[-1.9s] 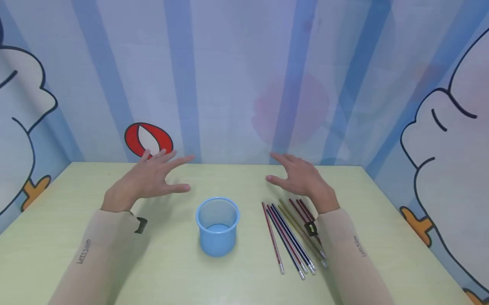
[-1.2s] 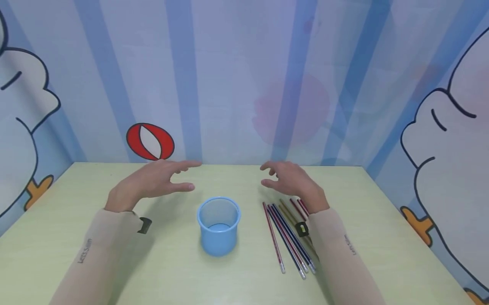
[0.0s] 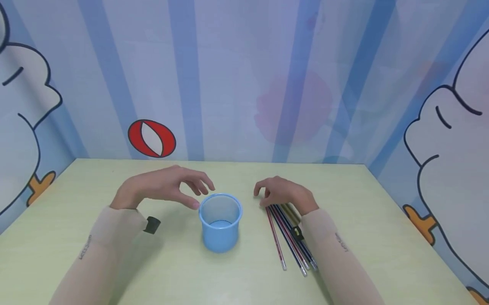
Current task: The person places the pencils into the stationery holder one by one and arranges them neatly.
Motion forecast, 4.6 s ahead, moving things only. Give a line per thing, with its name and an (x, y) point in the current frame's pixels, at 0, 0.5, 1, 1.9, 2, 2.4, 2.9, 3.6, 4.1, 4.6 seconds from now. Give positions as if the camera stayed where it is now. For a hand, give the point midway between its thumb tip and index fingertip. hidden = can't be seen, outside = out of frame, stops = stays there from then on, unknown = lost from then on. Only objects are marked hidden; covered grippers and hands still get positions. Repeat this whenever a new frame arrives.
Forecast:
red and black striped pencil: (275, 235) (273, 235) (275, 235) (273, 222) (272, 221) (268, 212) (267, 196) (262, 171) (250, 174) (235, 195)
left hand: (209, 195) (206, 205) (206, 209) stops
right hand: (256, 198) (255, 199) (254, 200) (253, 186) (253, 184) (255, 175) (263, 158) (277, 135) (263, 142) (242, 158)

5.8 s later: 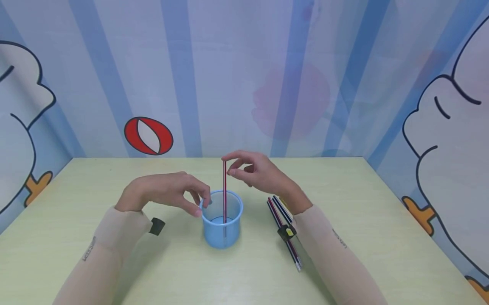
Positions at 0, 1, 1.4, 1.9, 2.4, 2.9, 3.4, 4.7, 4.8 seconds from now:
right hand: (227, 166) (243, 160) (249, 166) (255, 175) (260, 184) (264, 191) (262, 194) (260, 201) (260, 201)

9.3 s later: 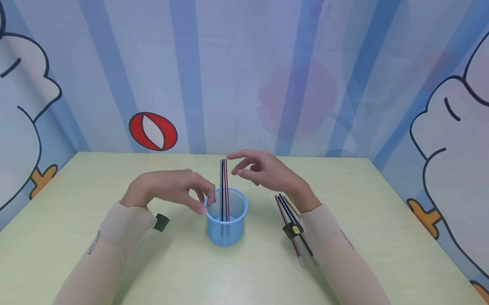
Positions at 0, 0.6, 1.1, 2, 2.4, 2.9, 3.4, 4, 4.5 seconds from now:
right hand: (233, 165) (249, 167) (261, 183) (265, 195) (265, 197) (270, 195) (272, 195) (266, 196) unknown

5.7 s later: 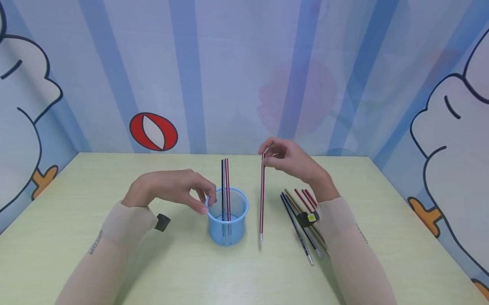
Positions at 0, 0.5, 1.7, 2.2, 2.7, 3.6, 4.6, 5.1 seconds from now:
red striped pencil: (262, 197) (259, 183) (239, 194) (235, 195) stops
right hand: (260, 158) (268, 145) (244, 158) (238, 161) (238, 161) (254, 166) (271, 177) (278, 187)

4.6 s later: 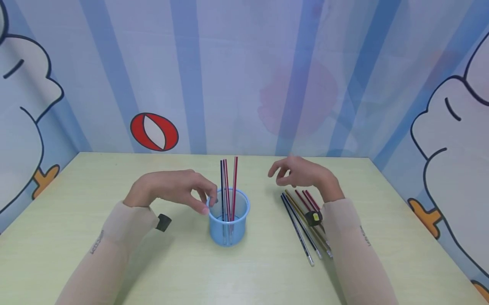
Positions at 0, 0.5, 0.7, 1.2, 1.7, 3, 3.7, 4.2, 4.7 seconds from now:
dark blue striped pencil: (297, 230) (297, 230) (297, 230) (297, 231) (298, 229) (289, 226) (279, 211) (270, 201) (266, 187)
right hand: (271, 178) (278, 188) (279, 190) (277, 193) (275, 192) (260, 190) (262, 171) (268, 158) (274, 147)

